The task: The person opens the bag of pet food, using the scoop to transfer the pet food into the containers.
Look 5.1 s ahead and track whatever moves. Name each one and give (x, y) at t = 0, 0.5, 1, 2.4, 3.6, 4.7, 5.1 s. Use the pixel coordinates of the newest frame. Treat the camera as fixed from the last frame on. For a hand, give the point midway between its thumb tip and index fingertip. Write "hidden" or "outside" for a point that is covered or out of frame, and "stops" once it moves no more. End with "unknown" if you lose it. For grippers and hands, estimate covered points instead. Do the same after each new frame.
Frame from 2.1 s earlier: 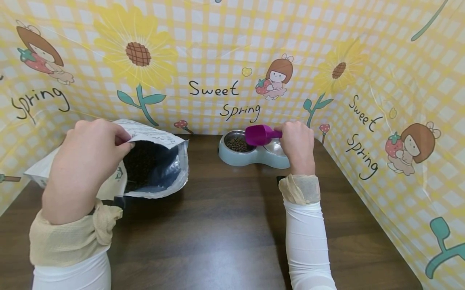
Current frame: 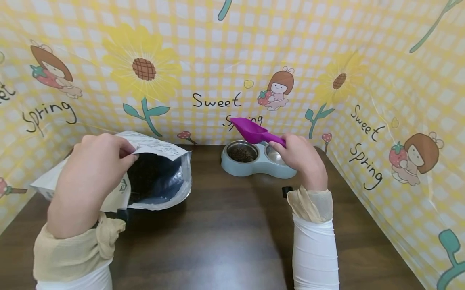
purple plastic scoop: (255, 132) (242, 139) (233, 154) (163, 190) (158, 182) (165, 174) (165, 173)
right hand: (268, 147) (262, 153) (257, 164) (175, 190) (164, 183) (168, 178) (169, 178)

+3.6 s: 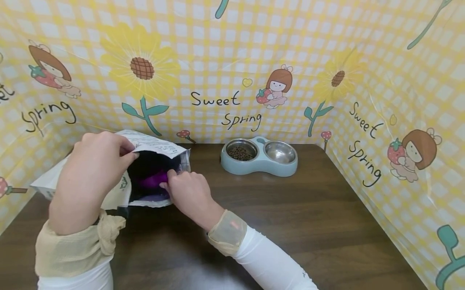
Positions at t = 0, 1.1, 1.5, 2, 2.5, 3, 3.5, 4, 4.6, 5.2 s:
purple plastic scoop: (158, 181) (164, 173) (165, 172) (166, 171) (166, 171) (164, 173) (164, 173) (168, 170) (177, 171) (193, 170)
right hand: (163, 181) (167, 177) (169, 177) (172, 176) (174, 173) (174, 174) (176, 173) (186, 171) (200, 170) (218, 170)

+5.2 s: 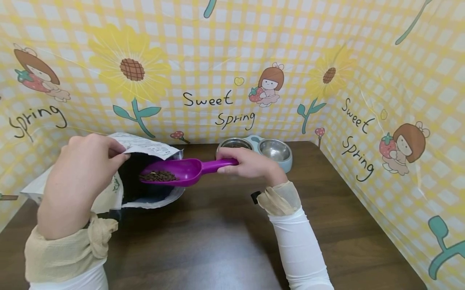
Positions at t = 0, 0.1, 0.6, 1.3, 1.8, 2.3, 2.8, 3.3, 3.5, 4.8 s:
purple plastic scoop: (186, 171) (189, 172) (209, 166) (250, 152) (291, 141) (302, 147) (303, 152) (299, 156) (299, 156) (295, 153)
right hand: (212, 170) (215, 170) (234, 166) (269, 157) (304, 153) (312, 158) (312, 161) (310, 162) (310, 162) (303, 153)

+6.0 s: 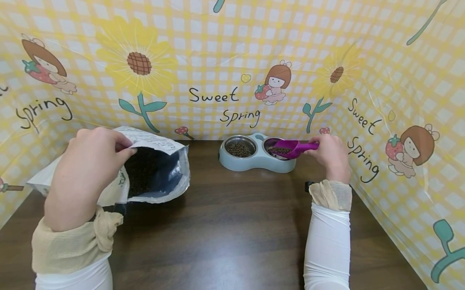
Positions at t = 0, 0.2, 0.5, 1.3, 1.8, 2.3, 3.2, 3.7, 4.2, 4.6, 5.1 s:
purple plastic scoop: (293, 148) (293, 148) (292, 147) (293, 146) (297, 145) (301, 145) (299, 143) (299, 142) (301, 147) (304, 148) (299, 146)
right hand: (299, 149) (298, 149) (298, 148) (299, 146) (305, 144) (312, 145) (313, 142) (314, 142) (311, 150) (313, 156) (308, 155)

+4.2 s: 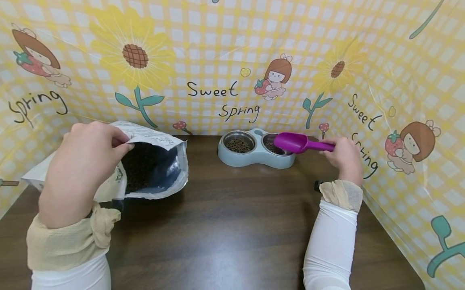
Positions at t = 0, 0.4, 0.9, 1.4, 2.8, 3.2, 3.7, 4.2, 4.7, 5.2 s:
purple plastic scoop: (301, 143) (304, 145) (299, 142) (293, 137) (219, 164) (182, 168) (161, 168) (151, 172) (150, 171) (152, 167)
right hand: (311, 147) (312, 152) (307, 152) (302, 149) (242, 168) (199, 172) (171, 174) (160, 179) (159, 176) (158, 169)

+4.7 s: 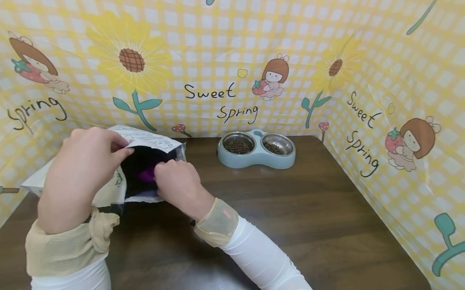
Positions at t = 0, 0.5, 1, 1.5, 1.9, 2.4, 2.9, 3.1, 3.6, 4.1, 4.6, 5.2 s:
purple plastic scoop: (148, 174) (150, 171) (150, 170) (151, 170) (150, 171) (150, 171) (154, 167) (159, 165) (158, 164) (161, 163) (165, 163) (170, 163)
left hand: (125, 149) (126, 149) (125, 148) (124, 149) (124, 148) (121, 145) stops
right hand: (157, 179) (156, 173) (155, 173) (155, 174) (156, 175) (161, 174) (171, 172) (176, 171) (175, 168) (182, 166) (189, 164) (196, 163)

